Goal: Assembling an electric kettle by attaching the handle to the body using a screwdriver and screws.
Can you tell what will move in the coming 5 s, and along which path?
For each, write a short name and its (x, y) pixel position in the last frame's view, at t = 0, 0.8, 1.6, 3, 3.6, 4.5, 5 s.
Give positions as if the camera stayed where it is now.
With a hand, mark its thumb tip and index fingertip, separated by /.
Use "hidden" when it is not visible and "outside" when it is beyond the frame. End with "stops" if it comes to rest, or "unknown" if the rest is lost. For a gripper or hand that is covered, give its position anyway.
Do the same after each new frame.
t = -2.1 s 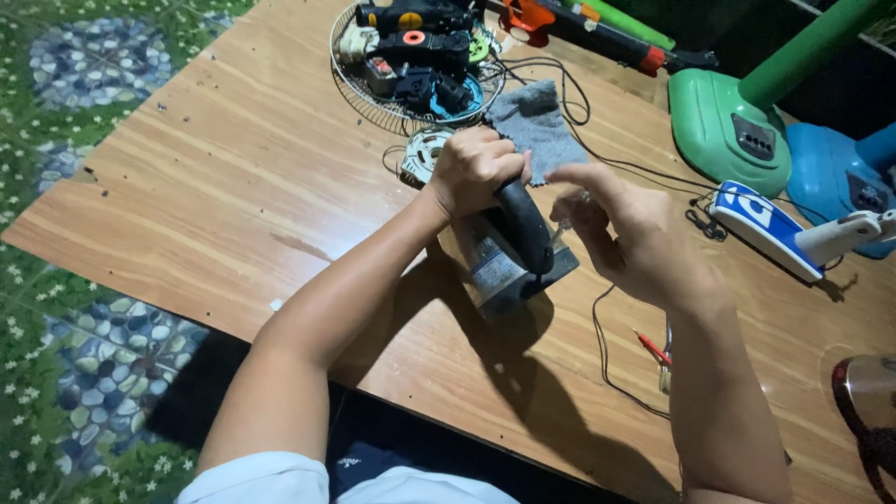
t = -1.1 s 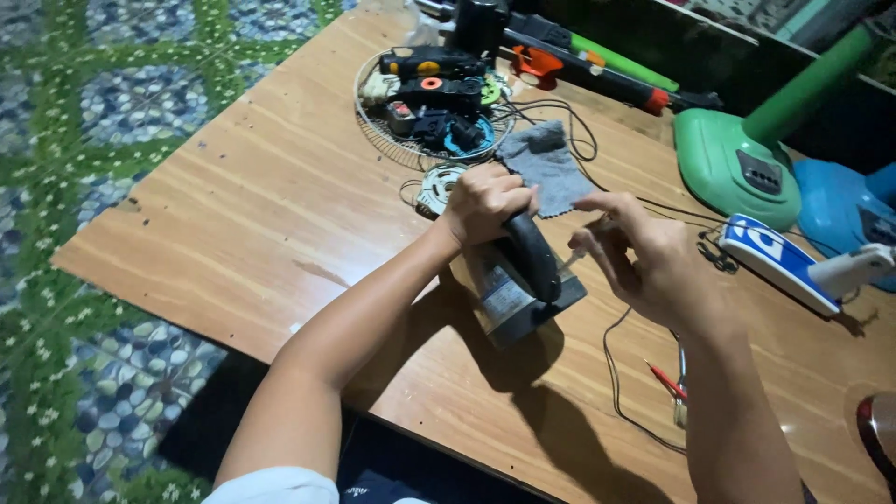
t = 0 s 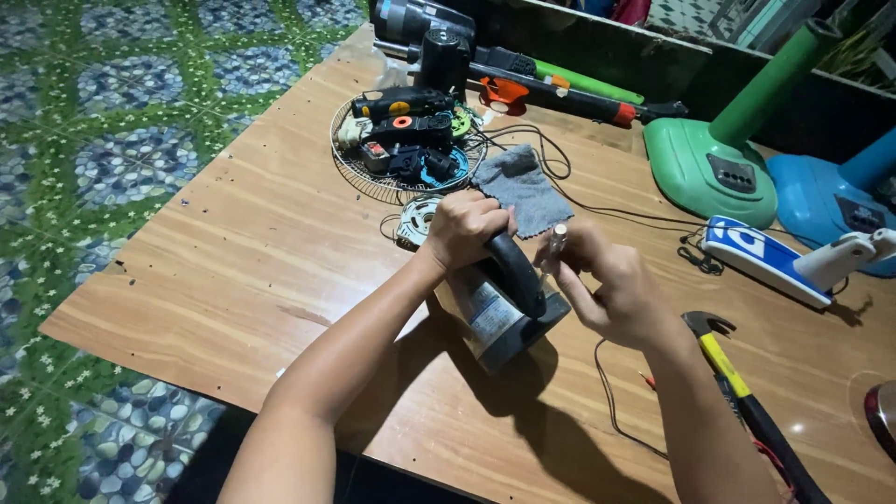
steel electric kettle with black handle: (501, 295) (503, 298) (502, 295) (503, 288) (493, 287) (490, 279) (489, 280)
left hand: (514, 226)/(493, 229) (514, 227)/(494, 229) (515, 227)/(491, 228) (506, 223)/(503, 210) (492, 208)/(481, 204) (490, 198)/(480, 198) (490, 200)/(477, 198)
right hand: (553, 264)/(536, 238) (559, 242)/(541, 200) (552, 241)/(538, 213) (547, 245)/(539, 212) (554, 248)/(546, 212) (549, 249)/(535, 208) (550, 250)/(531, 219)

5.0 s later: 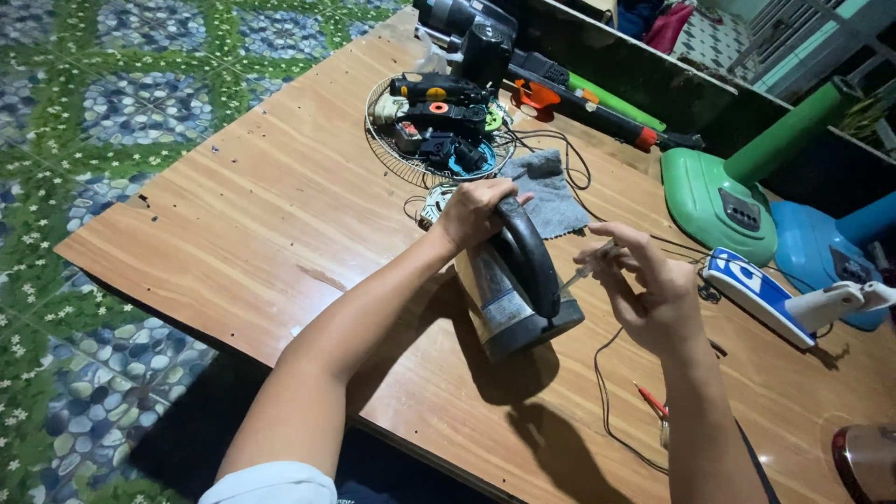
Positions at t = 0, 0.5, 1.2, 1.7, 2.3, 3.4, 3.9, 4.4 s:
steel electric kettle with black handle: (512, 279) (515, 278) (514, 275) (519, 273) (524, 279) (532, 296) stops
clear-handled screwdriver: (587, 269) (586, 267) (589, 266) (614, 284) hidden hidden hidden hidden
left hand: (526, 202)/(514, 197) (529, 200)/(520, 199) (528, 198)/(519, 196) (527, 206)/(533, 190) (531, 218)/(546, 188) (533, 235)/(552, 202) (548, 242)/(562, 210) (573, 242)/(571, 235)
right hand: (595, 254)/(587, 222) (592, 250)/(587, 217) (598, 248)/(599, 217) (629, 249)/(622, 222) (553, 257)/(567, 241) (558, 268)/(576, 258) stops

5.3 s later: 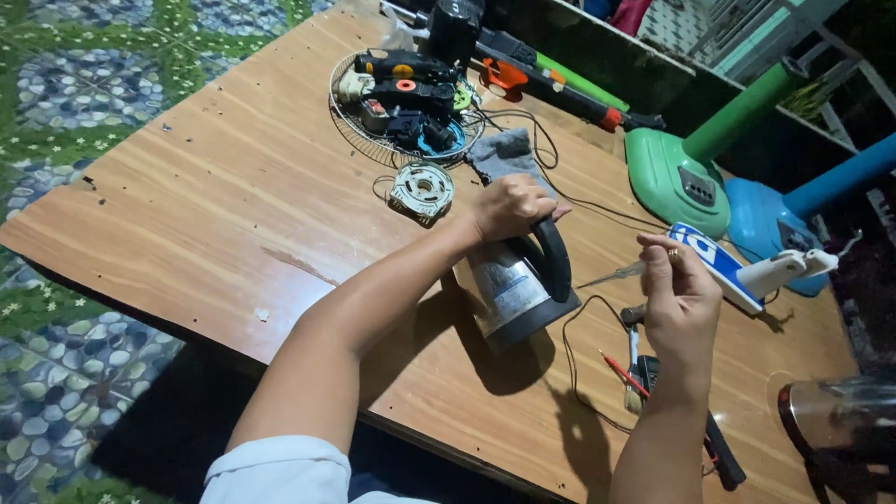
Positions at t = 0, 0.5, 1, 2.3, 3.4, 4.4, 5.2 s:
clear-handled screwdriver: (630, 270) (630, 268) (617, 268) (599, 260) (597, 258) stops
right hand: (653, 249)/(640, 236) (659, 252)/(651, 237) (627, 254)/(648, 221) (608, 248)/(613, 215) (613, 239)/(606, 212) (602, 239)/(590, 199) (606, 238)/(604, 211)

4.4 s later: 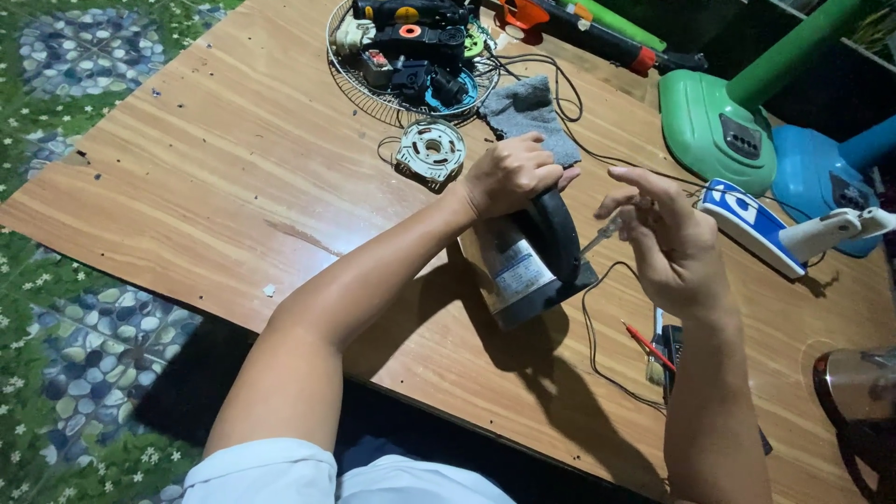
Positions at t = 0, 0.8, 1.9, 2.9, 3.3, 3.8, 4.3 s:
clear-handled screwdriver: (610, 228) (613, 229) (606, 234) (612, 230) (629, 231) (628, 253) (607, 285)
left hand: (572, 168)/(544, 178) (570, 167)/(551, 179) (571, 171)/(549, 182) (567, 168)/(537, 186) (570, 161)/(544, 178) (541, 187)/(574, 161) (531, 188)/(558, 122)
right hand: (626, 208)/(613, 163) (630, 207)/(629, 176) (613, 223)/(612, 171) (614, 210)/(631, 177) (648, 205)/(668, 174) (639, 228)/(654, 196) (609, 256)/(616, 223)

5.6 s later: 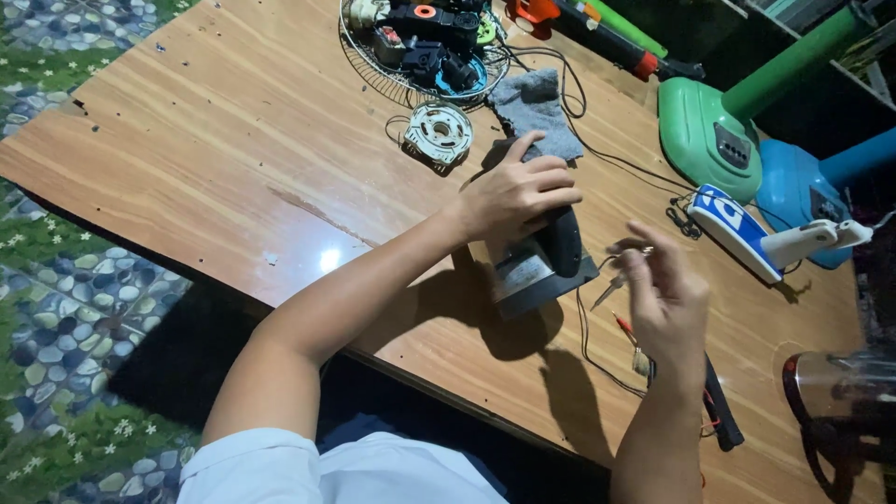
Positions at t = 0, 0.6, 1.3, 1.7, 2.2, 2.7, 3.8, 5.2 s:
steel electric kettle with black handle: (533, 238) (535, 244) (534, 242) (533, 242) (534, 241) (534, 243) (556, 257) (555, 251)
clear-handled screwdriver: (619, 280) (643, 253) (623, 237) (625, 237) (624, 234) (621, 235) (642, 236) (648, 236)
left hand: (547, 208)/(575, 193) (564, 202)/(567, 199) (561, 198)/(563, 197) (558, 196)/(561, 195) (561, 198)/(562, 196) (559, 199)/(559, 200) (576, 211)/(581, 210) (579, 207)/(581, 205)
right hand: (630, 253)/(629, 217) (667, 237)/(687, 221) (639, 227)/(649, 187) (644, 224)/(657, 186) (635, 215)/(652, 184) (631, 217)/(646, 184) (636, 238)/(664, 182) (641, 217)/(671, 200)

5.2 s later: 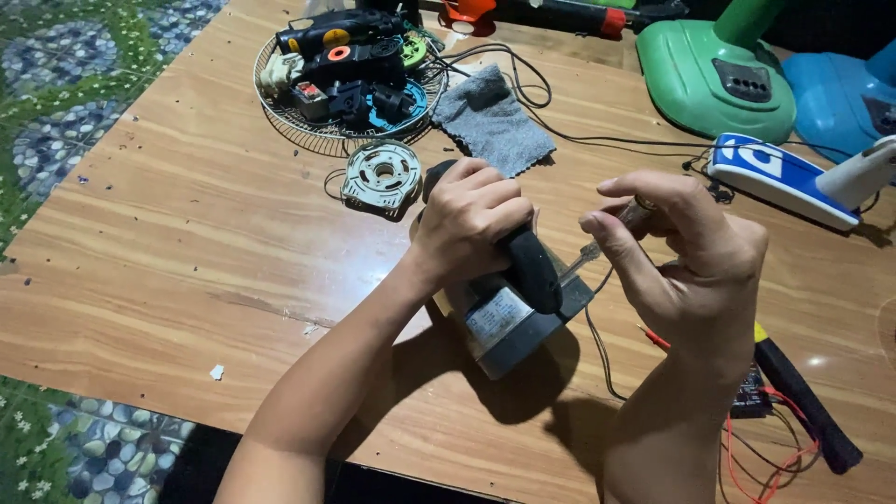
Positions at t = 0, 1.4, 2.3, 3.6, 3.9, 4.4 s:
clear-handled screwdriver: (599, 245) (600, 242) (606, 246) (598, 254) (599, 252) (616, 254)
right hand: (584, 221)/(612, 189) (597, 217)/(620, 186) (606, 236)/(625, 173) (595, 250)/(615, 200) (594, 247)/(603, 175) (614, 248)/(632, 175)

